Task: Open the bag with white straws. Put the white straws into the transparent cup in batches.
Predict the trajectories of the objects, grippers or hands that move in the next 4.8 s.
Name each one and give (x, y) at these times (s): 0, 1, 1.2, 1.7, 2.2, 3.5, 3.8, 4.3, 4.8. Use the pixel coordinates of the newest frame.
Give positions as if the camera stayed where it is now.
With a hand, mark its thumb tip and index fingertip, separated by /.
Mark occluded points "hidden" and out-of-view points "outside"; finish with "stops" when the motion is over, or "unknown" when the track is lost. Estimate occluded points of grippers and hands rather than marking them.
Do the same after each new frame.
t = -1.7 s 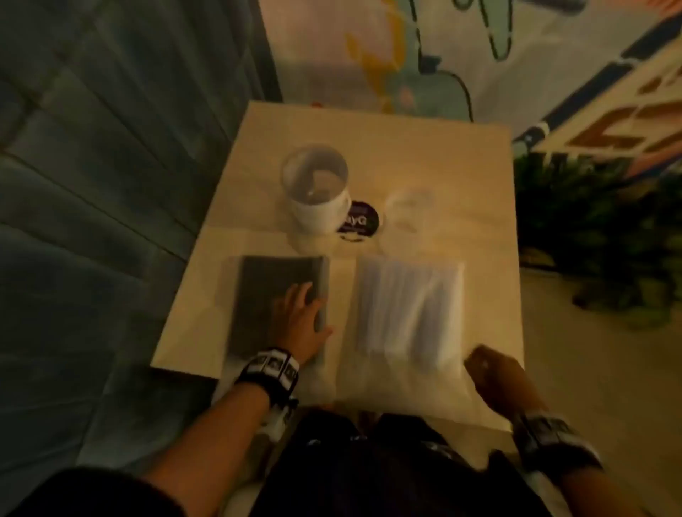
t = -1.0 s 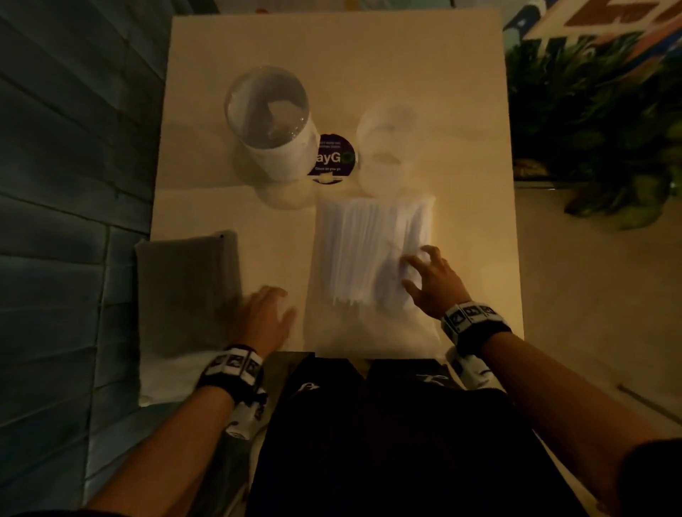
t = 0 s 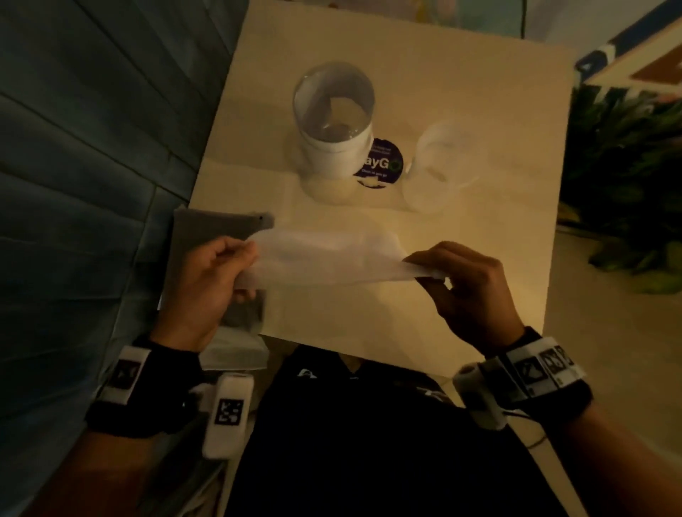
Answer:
clear bag of white straws: (332, 259) (265, 272) (274, 280) (376, 251) (380, 262) (304, 269) (309, 271) (342, 268) (374, 287)
transparent plastic cup: (438, 167) (438, 167) (438, 167) (438, 167) (438, 167) (423, 165) (391, 177) (393, 185) (393, 185)
left hand: (251, 242)/(256, 251) (385, 234)/(376, 229) (383, 241)/(375, 242) (290, 319)/(282, 317) (351, 247)/(341, 273) (264, 291)/(283, 320) (275, 288)/(280, 324) (318, 305)/(322, 320) (354, 303)/(351, 311)
right hand: (416, 271)/(409, 261) (390, 233)/(377, 227) (407, 235)/(398, 229) (457, 212)/(447, 206) (412, 212)/(429, 212) (413, 194)/(406, 187) (385, 216)/(379, 207) (356, 251)/(351, 200) (401, 265)/(397, 261)

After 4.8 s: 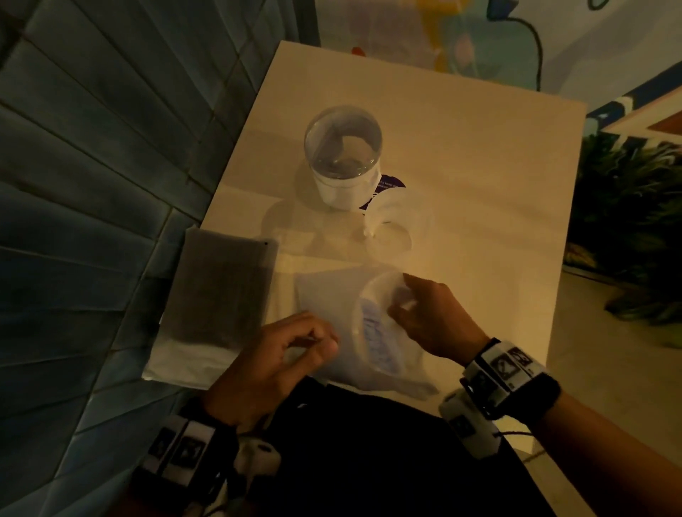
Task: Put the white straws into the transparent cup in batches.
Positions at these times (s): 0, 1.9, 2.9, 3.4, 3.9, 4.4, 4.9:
bunch of white straws: hidden hidden hidden hidden hidden (427, 332) (503, 308)

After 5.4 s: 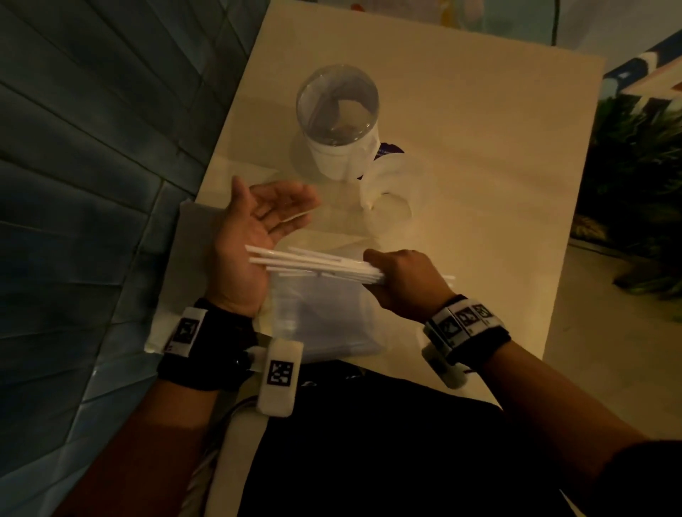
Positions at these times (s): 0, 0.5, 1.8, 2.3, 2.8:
bunch of white straws: (341, 268) (345, 277) (348, 245) (346, 247) (347, 254)
left hand: (233, 188)/(294, 191) (290, 217)/(320, 223) unknown
right hand: (363, 282)/(369, 277) (333, 284)/(338, 277) (302, 241)/(326, 250) (304, 238)/(321, 246) (301, 241)/(330, 262)

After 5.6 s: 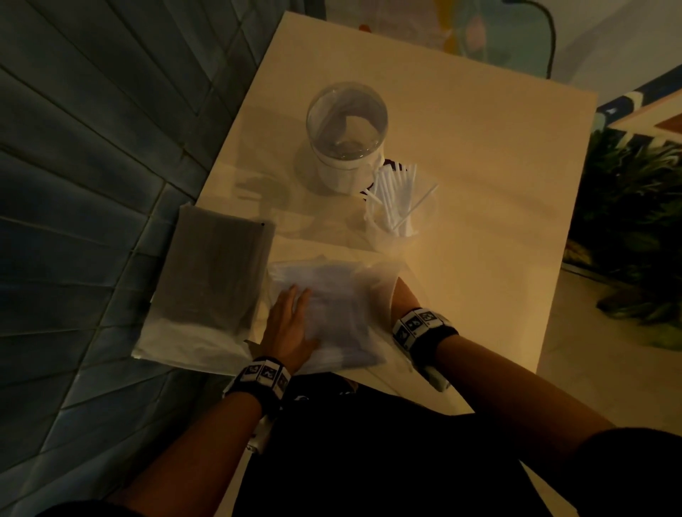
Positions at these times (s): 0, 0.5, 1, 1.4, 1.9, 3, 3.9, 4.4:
clear bag of white straws: (339, 314) (333, 314) (341, 313) (351, 313) (353, 315) (356, 337) (349, 313) (349, 315)
bunch of white straws: hidden hidden hidden hidden (474, 287) (372, 249) hidden hidden
left hand: (322, 336)/(304, 288) (324, 335)/(307, 286) (322, 335)/(304, 285) (321, 337)/(299, 287) (324, 333)/(305, 287) (348, 263)/(368, 261) (314, 339)/(308, 291) (315, 336)/(309, 291)

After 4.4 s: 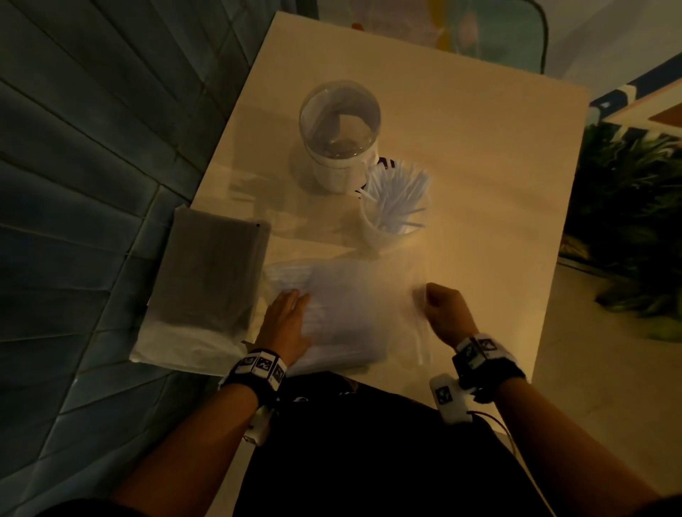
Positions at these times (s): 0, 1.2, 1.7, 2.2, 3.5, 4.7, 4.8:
clear bag of white straws: (346, 313) (332, 314) (332, 315) (339, 314) (338, 337) (347, 315) (348, 315)
left hand: (313, 336)/(305, 290) (313, 334)/(300, 290) (313, 333)/(300, 290) (313, 332)/(296, 289) (332, 248)/(352, 253) (309, 338)/(309, 297) (310, 337)/(309, 299)

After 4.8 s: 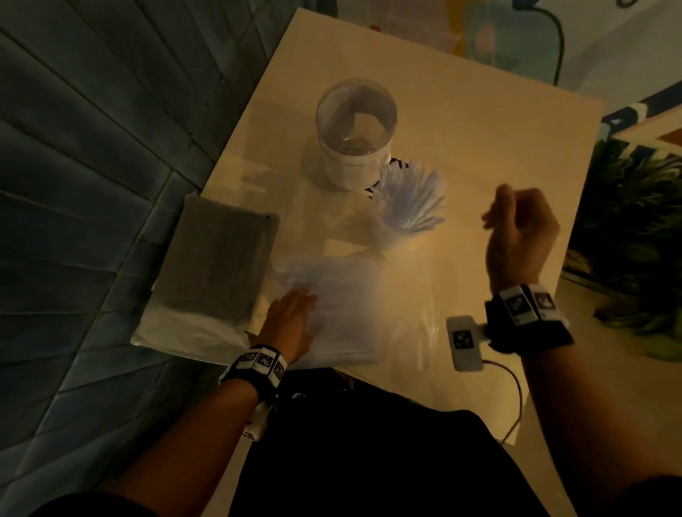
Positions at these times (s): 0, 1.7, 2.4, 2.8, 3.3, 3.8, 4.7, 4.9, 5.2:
clear bag of white straws: (352, 311) (334, 313) (336, 315) (334, 314) (343, 314) (359, 310) (365, 335) stops
bunch of white straws: hidden hidden hidden hidden hidden hidden (487, 284) (376, 268) (299, 263)
left hand: (312, 331)/(313, 294) (313, 325)/(304, 303) (318, 323)/(304, 297) (316, 325)/(304, 297) (316, 321)/(303, 292) (314, 323)/(300, 294) (341, 304)/(324, 286) (382, 293)/(374, 262) (304, 220)/(304, 269)

